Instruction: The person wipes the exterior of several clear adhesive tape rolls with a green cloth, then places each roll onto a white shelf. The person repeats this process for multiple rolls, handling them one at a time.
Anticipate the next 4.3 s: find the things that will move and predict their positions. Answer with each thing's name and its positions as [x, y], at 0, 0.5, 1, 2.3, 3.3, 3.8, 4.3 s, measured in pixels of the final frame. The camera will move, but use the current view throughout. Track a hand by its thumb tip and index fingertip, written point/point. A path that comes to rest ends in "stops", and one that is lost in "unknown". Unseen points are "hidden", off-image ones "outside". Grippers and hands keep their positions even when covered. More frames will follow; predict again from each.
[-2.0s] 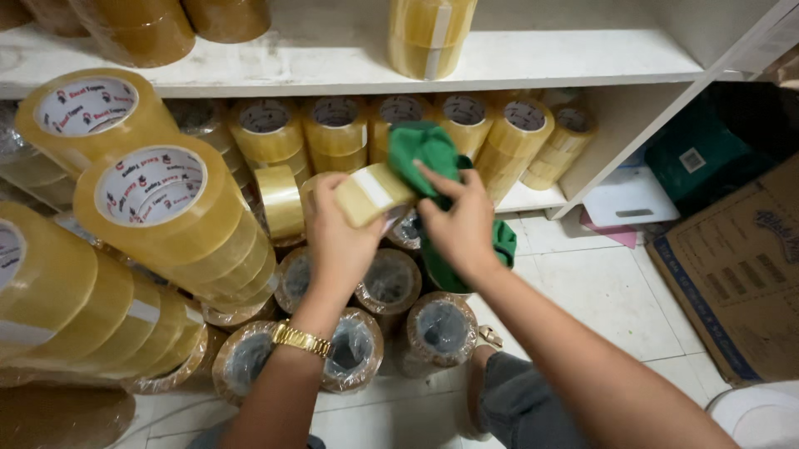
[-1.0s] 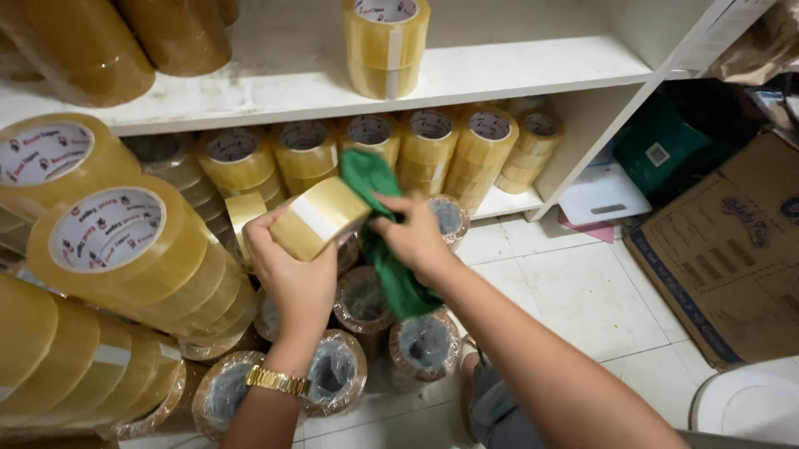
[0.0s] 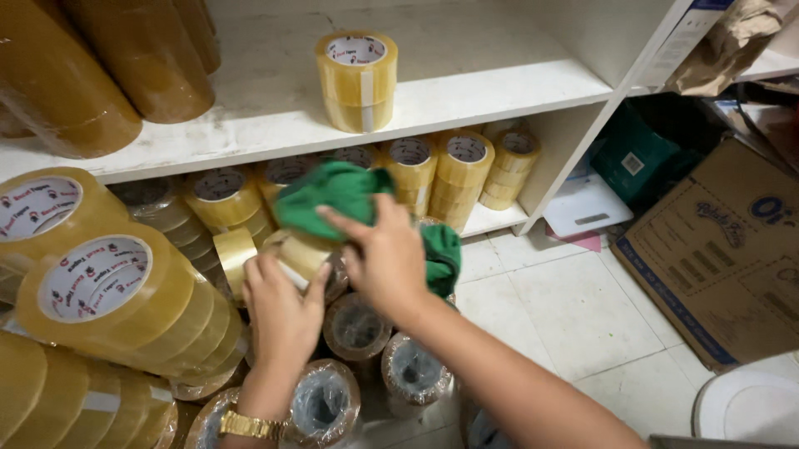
green cloth: [350, 200] [357, 198] [376, 220] [368, 210] [340, 223] [345, 211] [372, 268]
clear yellowish tape roll: [306, 259] [312, 256] [345, 261] [284, 242] [270, 240] [268, 241] [306, 259]
left hand: [324, 265]/[279, 248] [335, 269]/[290, 242] [354, 296]/[330, 248] [234, 243]/[261, 235] [190, 250]/[230, 248] [191, 237]/[250, 237] [253, 214]/[283, 241]
right hand: [349, 249]/[322, 214] [356, 240]/[328, 206] [379, 250]/[370, 227] [375, 227]/[370, 191] [349, 263]/[324, 231] [352, 254]/[339, 227] [361, 248]/[358, 221]

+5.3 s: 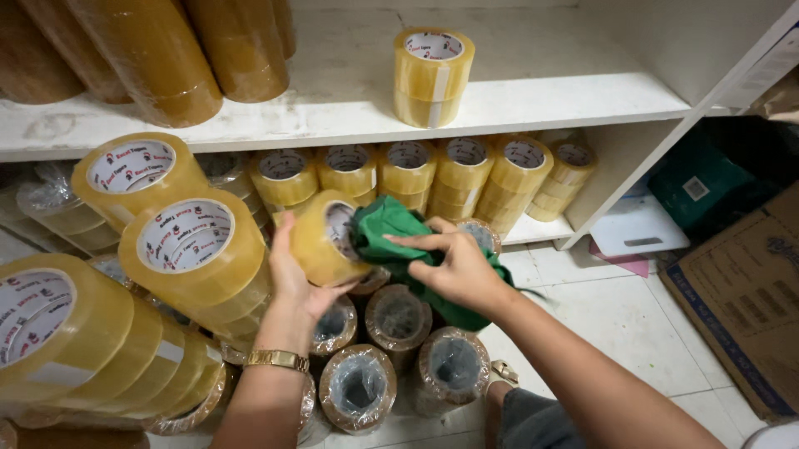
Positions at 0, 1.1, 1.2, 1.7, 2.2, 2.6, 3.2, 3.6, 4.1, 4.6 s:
green cloth: [399, 237] [471, 230] [458, 235] [458, 227] [433, 266] [436, 233] [458, 230] [422, 239] [437, 209] [438, 235]
clear yellowish tape roll: [331, 237] [383, 224] [372, 224] [383, 220] [391, 214] [380, 215] [386, 210] [368, 213] [373, 162] outside
left hand: [285, 208]/[324, 220] [353, 187]/[359, 208] [372, 216]/[347, 224] [379, 211]/[365, 216] [382, 221]/[356, 211] [360, 206]/[374, 217] [345, 198]/[357, 217] [334, 203]/[369, 204] [362, 159]/[348, 173] [459, 36]/outside
right hand: [414, 267]/[393, 238] [416, 256]/[408, 253] [404, 259]/[401, 258] [422, 260]/[405, 246] [413, 243]/[408, 224] [412, 253]/[402, 238] [420, 252]/[416, 254] [411, 265]/[398, 244] [448, 245]/[426, 220] [429, 265]/[415, 241]

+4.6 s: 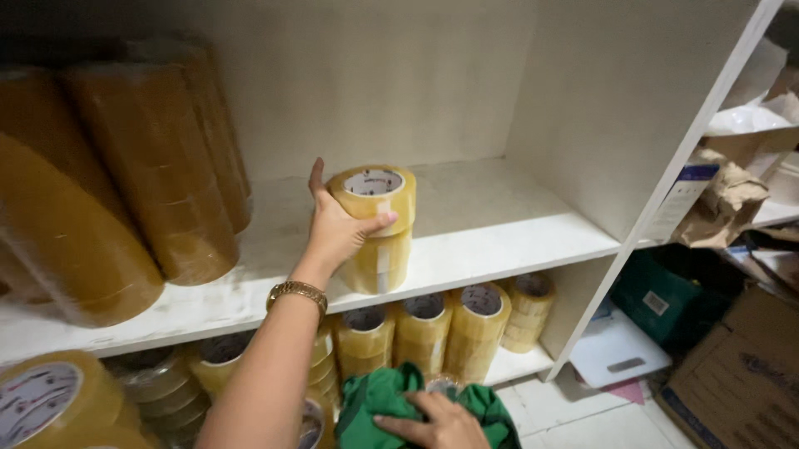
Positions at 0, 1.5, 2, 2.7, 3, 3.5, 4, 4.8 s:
green cloth: [399, 405] [404, 416] [396, 380] [316, 421] [356, 381] [409, 401] [380, 374] [387, 368]
clear yellowish tape roll: [373, 200] [356, 256] stops
clear yellowish tape roll: hidden [227, 435] outside outside outside outside outside outside
left hand: [393, 217]/[315, 160] [283, 436]/[205, 416] outside/[292, 396] outside/[315, 414] outside/[321, 406] outside/[328, 427] outside/[316, 432] [350, 446]/[303, 405]
right hand: [392, 447]/[375, 417] outside/[391, 429] [400, 416]/[388, 367] outside [366, 427]/[330, 397] [410, 396]/[397, 363] [385, 410]/[359, 372] [391, 415]/[368, 375]

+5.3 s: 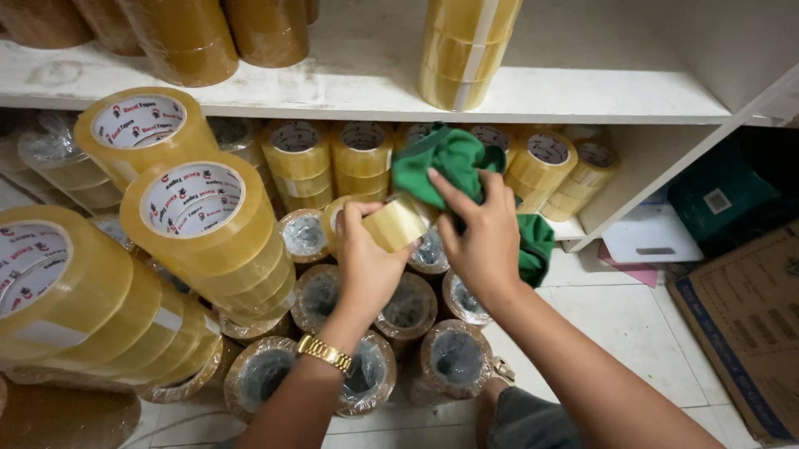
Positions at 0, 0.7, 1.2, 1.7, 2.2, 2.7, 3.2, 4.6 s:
green cloth: [456, 168] [476, 262] [470, 181] [447, 176] [455, 205] [416, 195] [419, 193] [430, 186]
clear yellowish tape roll: [399, 222] [431, 214] [419, 222] [398, 223] [398, 218] [376, 230] [368, 227] [369, 231]
left hand: [421, 247]/[377, 211] [449, 250]/[397, 209] [410, 252]/[405, 222] [388, 226]/[378, 216] [421, 234]/[383, 218] [387, 227]/[376, 206] [395, 232]/[378, 218] [359, 209]/[348, 219]
right hand: [447, 216]/[431, 174] [464, 210]/[456, 200] [462, 221]/[448, 183] [438, 218]/[422, 180] [455, 214]/[444, 176] [412, 239]/[395, 195] [412, 239]/[396, 198] [423, 232]/[401, 194]

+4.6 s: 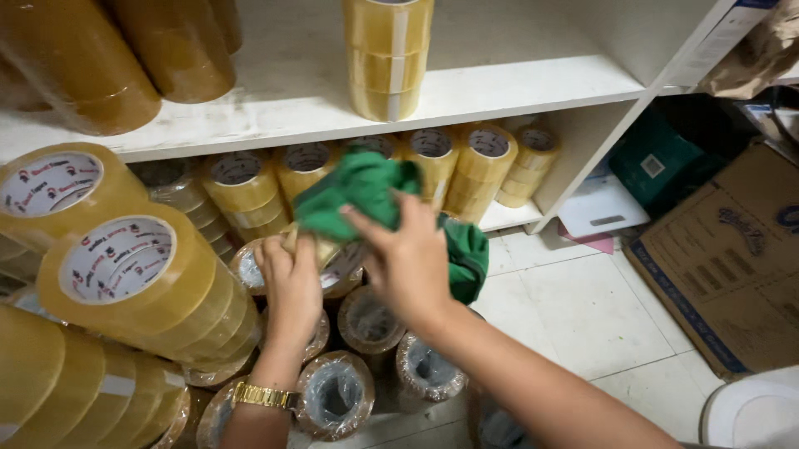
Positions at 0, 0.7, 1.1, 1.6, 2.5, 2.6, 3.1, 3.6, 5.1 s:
green cloth: [372, 200] [358, 203] [405, 237] [343, 208] [402, 251] [396, 239] [386, 195] [405, 256] [379, 256]
clear yellowish tape roll: [322, 252] [314, 258] [346, 244] [316, 265] [333, 241] [332, 252] [351, 251] [309, 227] [344, 226]
left hand: [307, 232]/[300, 243] [309, 240]/[290, 246] [354, 236]/[321, 242] [297, 243]/[293, 249] [286, 228]/[300, 239] [295, 231]/[306, 235] [321, 243]/[335, 236] [251, 237]/[262, 218] [300, 220]/[311, 218]
right hand: [373, 246]/[343, 212] [362, 250]/[335, 213] [396, 231]/[388, 197] [352, 259]/[322, 224] [384, 240]/[377, 213] [396, 233]/[387, 205] [393, 231]/[369, 199] [392, 247]/[386, 225] [372, 250]/[363, 244]

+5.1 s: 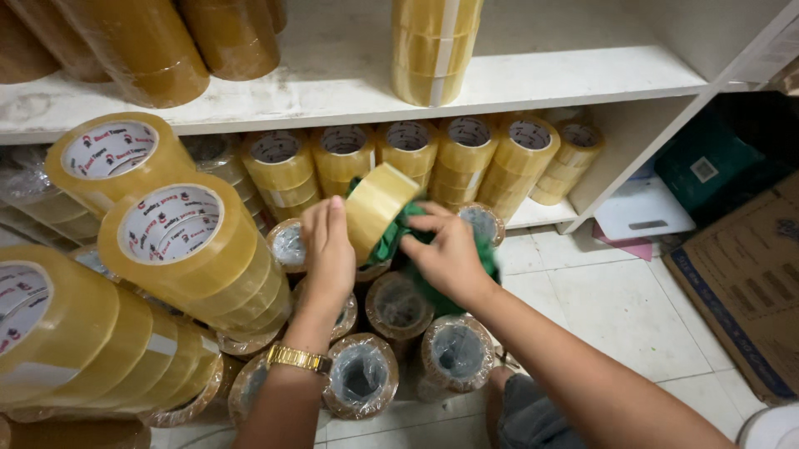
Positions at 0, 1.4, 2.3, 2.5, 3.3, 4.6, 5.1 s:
green cloth: [412, 243] [397, 277] [469, 248] [459, 209] [403, 199] [476, 227] [451, 229]
clear yellowish tape roll: [378, 211] [366, 201] [346, 208] [370, 212] [380, 235] [382, 36] outside
left hand: [337, 201]/[346, 201] [342, 184]/[355, 196] [384, 227]/[287, 196] [400, 261]/[311, 175] [414, 271]/[337, 166] [406, 72]/[328, 20] outside
right hand: [404, 237]/[397, 229] [383, 237]/[381, 210] [456, 247]/[443, 223] [451, 210]/[448, 179] [417, 221]/[410, 188] [470, 249]/[464, 226] [443, 237]/[443, 225]

